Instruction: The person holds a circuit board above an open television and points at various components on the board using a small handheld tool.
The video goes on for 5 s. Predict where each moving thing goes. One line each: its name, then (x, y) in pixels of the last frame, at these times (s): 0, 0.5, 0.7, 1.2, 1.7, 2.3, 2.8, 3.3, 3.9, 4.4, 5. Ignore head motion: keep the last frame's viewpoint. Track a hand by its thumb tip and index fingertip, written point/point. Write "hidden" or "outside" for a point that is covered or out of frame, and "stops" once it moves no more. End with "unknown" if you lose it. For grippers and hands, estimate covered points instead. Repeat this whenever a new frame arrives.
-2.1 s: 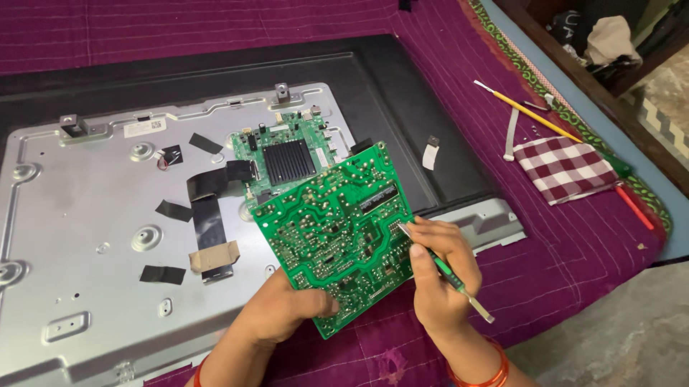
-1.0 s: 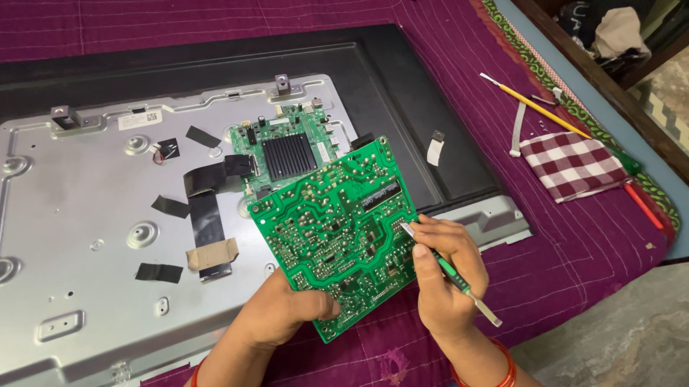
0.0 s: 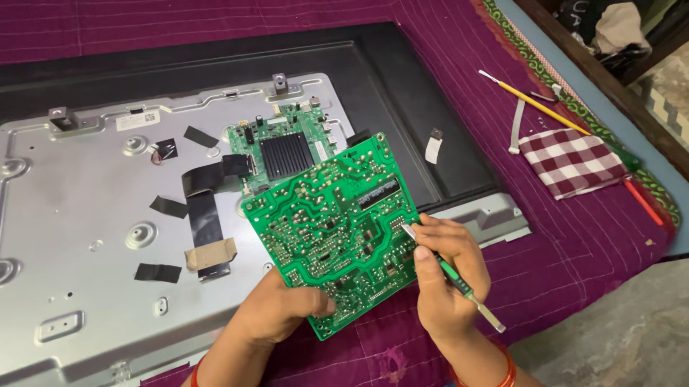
green-handled metal spudger: (455, 278) (445, 271) (443, 271) (456, 276) (444, 269) (467, 279) (483, 297) (479, 291) (466, 303) (413, 304) (414, 299)
left hand: (320, 303)/(340, 277) (322, 300)/(338, 278) (322, 303)/(338, 275) (323, 302)/(340, 279) (321, 302)/(341, 274) (312, 300)/(333, 268) (315, 305)/(339, 254) (323, 301)/(345, 248) (326, 295)/(342, 261) stops
right hand: (421, 246)/(421, 240) (411, 241)/(412, 236) (410, 241)/(410, 234) (426, 245)/(422, 238) (412, 241)/(410, 235) (439, 260)/(438, 247) (452, 280)/(450, 264) (448, 273)/(447, 259) (439, 275)/(433, 242) (387, 277)/(397, 230) (386, 275)/(400, 228)

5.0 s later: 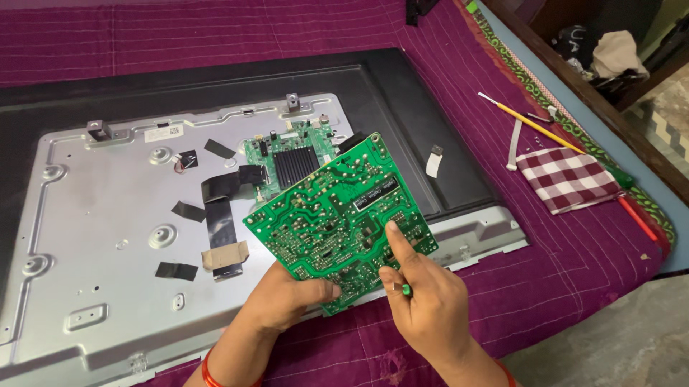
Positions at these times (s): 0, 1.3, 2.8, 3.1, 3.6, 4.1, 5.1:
green-handled metal spudger: (406, 289) (407, 283) (388, 302) (381, 303) (391, 301) (387, 298) (411, 282)
right hand: (381, 269)/(394, 224) (385, 265)/(396, 218) (363, 292)/(366, 267) (361, 292)/(361, 270) (370, 284)/(372, 267) (366, 281)/(371, 266) (391, 270)/(389, 251)

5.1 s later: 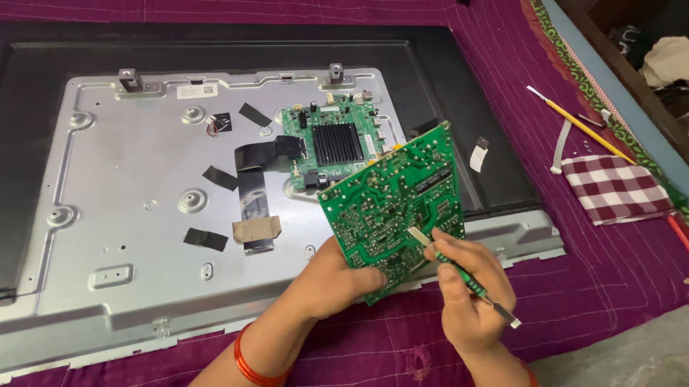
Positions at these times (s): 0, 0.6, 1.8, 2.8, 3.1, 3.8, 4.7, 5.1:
large green power supply circuit board: (397, 213) (398, 215) (408, 230) (407, 233) (408, 233) (412, 236) stops
left hand: (379, 279)/(391, 249) (379, 279)/(391, 245) (378, 291)/(400, 256) (380, 293)/(401, 258) (383, 292)/(401, 259) (385, 294)/(403, 264) stops
right hand: (444, 261)/(441, 242) (434, 264)/(430, 245) (443, 265)/(445, 244) (440, 269)/(442, 249) (431, 267)/(431, 247) stops

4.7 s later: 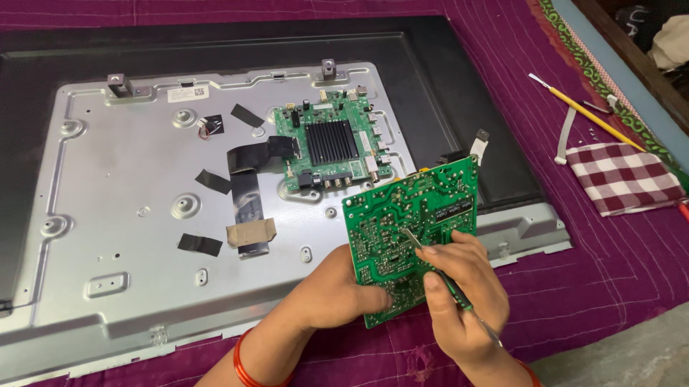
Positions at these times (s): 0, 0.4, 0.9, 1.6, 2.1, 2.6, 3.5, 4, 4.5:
large green power supply circuit board: (410, 239) (410, 239) (412, 242) (415, 245) (416, 247) (431, 258) (415, 230) (411, 214) (407, 209)
green-handled metal spudger: (453, 287) (452, 289) (449, 293) (447, 293) (443, 294) (439, 286) (442, 314) (427, 318) (406, 333)
left hand: (381, 302)/(403, 266) (384, 302)/(402, 267) (384, 302)/(404, 264) (385, 305)/(406, 273) (388, 303)/(404, 266) (400, 292)/(416, 257) (339, 223)/(398, 232) (338, 223)/(390, 218) (334, 223)/(388, 215)
right hand: (429, 272)/(428, 255) (428, 276)/(426, 256) (422, 281)/(422, 260) (425, 285)/(435, 259) (417, 288)/(423, 265) (420, 283)/(423, 254) (422, 299)/(423, 276) (408, 305)/(410, 280) (384, 322)/(388, 299)

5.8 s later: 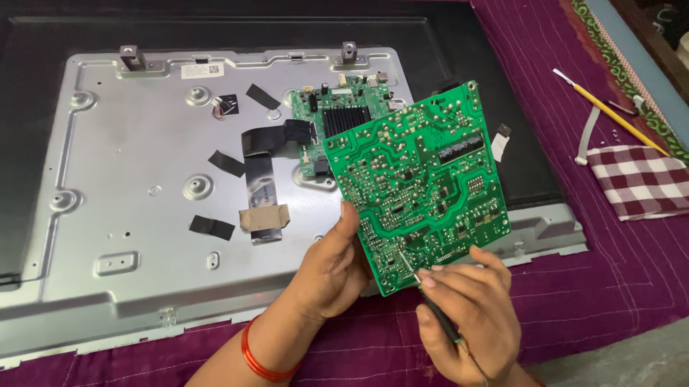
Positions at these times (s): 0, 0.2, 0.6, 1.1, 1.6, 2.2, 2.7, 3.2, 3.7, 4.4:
large green power supply circuit board: (419, 189) (417, 187) (408, 180) (427, 197) (417, 193) (405, 179) (420, 187) (429, 198) (411, 184) (418, 186)
green-handled metal spudger: (444, 319) (447, 316) (449, 320) (455, 317) (460, 316) (461, 320) (459, 318) (459, 313) stops
left hand: (343, 203)/(395, 195) (342, 202)/(393, 192) (333, 196)/(388, 185) (356, 209)/(405, 205) (349, 204)/(399, 198) (339, 198)/(385, 182) (354, 209)/(404, 197) (365, 217)/(412, 203) (351, 205)/(397, 190) (364, 208)/(401, 184)
right hand: (420, 304)/(426, 281) (424, 302)/(432, 279) (427, 309)/(435, 287) (424, 301)/(433, 281) (434, 301)/(439, 281) (435, 302)/(438, 286) (434, 302)/(437, 283) (431, 299)/(437, 279) (437, 294)/(440, 275) (436, 297)/(439, 281)

